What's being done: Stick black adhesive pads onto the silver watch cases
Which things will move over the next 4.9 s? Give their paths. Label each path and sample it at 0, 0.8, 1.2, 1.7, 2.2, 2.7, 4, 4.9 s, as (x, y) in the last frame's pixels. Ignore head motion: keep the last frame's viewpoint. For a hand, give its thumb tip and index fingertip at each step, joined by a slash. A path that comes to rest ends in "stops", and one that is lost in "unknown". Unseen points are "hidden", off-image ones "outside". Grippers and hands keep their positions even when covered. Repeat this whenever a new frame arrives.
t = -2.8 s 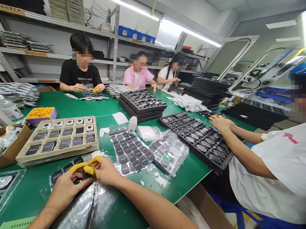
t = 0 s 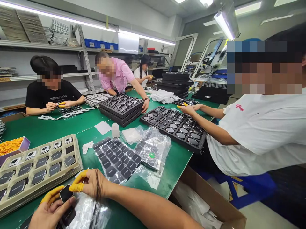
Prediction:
silver watch case: (66, 194) (71, 196) (73, 198) (74, 195) (73, 196) (75, 200) (57, 195) (54, 196)
small white wiping cloth: hidden hidden hidden (75, 186) (85, 178) (74, 200) (82, 174) (82, 174)
left hand: (74, 198)/(64, 187) (78, 200)/(70, 191) (79, 202)/(73, 191) (80, 204)/(75, 188) (79, 205)/(73, 191) (80, 210)/(75, 196) (64, 200)/(59, 192) (61, 200)/(58, 192)
right hand: (66, 190)/(69, 189) (66, 192)/(70, 190) (69, 193)/(73, 183) (76, 193)/(81, 191) (87, 180)/(88, 181) (74, 198)/(74, 198) (77, 219)/(71, 202) (77, 213)/(70, 203)

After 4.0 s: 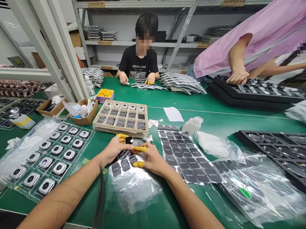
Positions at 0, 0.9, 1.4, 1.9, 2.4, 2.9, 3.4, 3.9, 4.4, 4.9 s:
silver watch case: (129, 140) (127, 139) (129, 145) (129, 142) (137, 152) stops
black adhesive pad: hidden hidden hidden (138, 159) (138, 150) stops
left hand: (135, 147)/(129, 138) (133, 145)/(128, 138) (135, 152)/(130, 143) (135, 150)/(130, 142) (141, 160)/(137, 149) stops
right hand: (134, 164)/(132, 150) (134, 161)/(132, 150) (134, 160)/(133, 148) (140, 160)/(140, 160) (140, 148)/(142, 148) (139, 150)/(141, 148) (138, 150)/(141, 149) (140, 147)/(142, 146) (140, 149)/(142, 149) (138, 150)/(141, 149)

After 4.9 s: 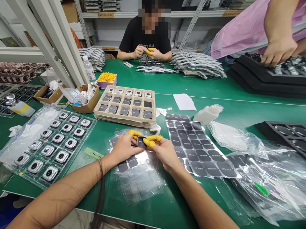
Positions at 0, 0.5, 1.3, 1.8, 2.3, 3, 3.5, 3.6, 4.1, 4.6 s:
silver watch case: (142, 142) (142, 142) (141, 140) (143, 143) (134, 126) (148, 102) stops
silver watch case: (148, 95) (148, 95) (148, 95) (148, 95) (148, 95) (145, 90) (139, 120) (139, 136) (137, 133) (141, 139)
black adhesive pad: (142, 142) (142, 142) (141, 140) (143, 143) (134, 125) (148, 102) stops
clear backing sheet with black pads: (134, 165) (134, 165) (134, 165) (134, 165) (132, 164) (131, 157) (138, 161) stops
left hand: (144, 151)/(141, 138) (144, 151)/(141, 138) (143, 150)/(141, 138) (144, 153)/(142, 139) (140, 135)/(133, 124) (153, 97)/(148, 91) unknown
right hand: (143, 141)/(146, 140) (143, 142)/(145, 139) (145, 138)/(150, 133) (145, 138)/(146, 144) (139, 140)/(138, 141) (135, 143)/(136, 141) (150, 125)/(151, 119) (140, 131)/(142, 122) (144, 144)/(140, 138) (155, 132)/(153, 130)

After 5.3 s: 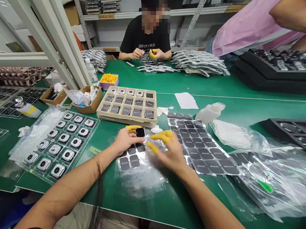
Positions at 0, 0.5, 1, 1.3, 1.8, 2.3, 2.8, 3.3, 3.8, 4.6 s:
silver watch case: (140, 132) (138, 131) (139, 133) (136, 129) (136, 127) (142, 138) (144, 137) (144, 141) stops
black adhesive pad: hidden hidden hidden (135, 160) (130, 150) (151, 142) (148, 138) (144, 141) stops
left hand: (145, 140)/(141, 128) (144, 140)/(141, 130) (145, 141)/(141, 130) (143, 137)/(139, 128) (143, 135)/(140, 128) (149, 147)/(143, 134) (151, 147)/(144, 135) (146, 149)/(145, 139) stops
right hand: (145, 142)/(146, 136) (137, 152)/(136, 151) (154, 153)/(154, 158) (135, 168)/(133, 153) (133, 150)/(132, 149) (155, 142)/(153, 136) (149, 136)/(151, 133) (148, 139)/(148, 137) (146, 141)/(148, 138) (142, 141)/(144, 137)

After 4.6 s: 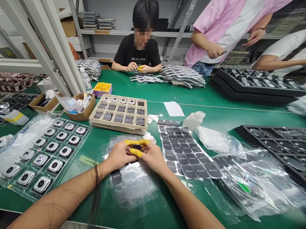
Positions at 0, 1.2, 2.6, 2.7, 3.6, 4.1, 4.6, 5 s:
silver watch case: (137, 149) (141, 104) stops
silver watch case: (131, 102) (131, 102) (131, 143) (131, 143) (129, 149) (134, 146) (128, 140) (128, 140)
small white wiping cloth: (149, 137) (149, 137) (149, 137) (149, 137) (134, 152) (147, 148) (151, 140) (151, 140)
black adhesive pad: (137, 148) (141, 104) stops
black adhesive pad: hidden hidden (116, 181) (116, 181) (116, 181) (116, 181) (116, 181) (117, 168)
clear backing sheet with black pads: (130, 174) (127, 167) (128, 173) stops
left hand: (138, 159)/(139, 148) (137, 103)/(135, 99) (137, 153)/(132, 142) (137, 152)/(131, 139) (135, 158)/(135, 146) (137, 155)/(133, 143) (134, 149)/(129, 137) (132, 149)/(129, 138)
right hand: (134, 149)/(137, 144) (128, 152)/(128, 149) (142, 147)/(139, 147) (142, 158)/(141, 150) (135, 145)/(135, 146) (141, 140)/(143, 143) (127, 165)/(126, 160) (122, 169)/(116, 167)

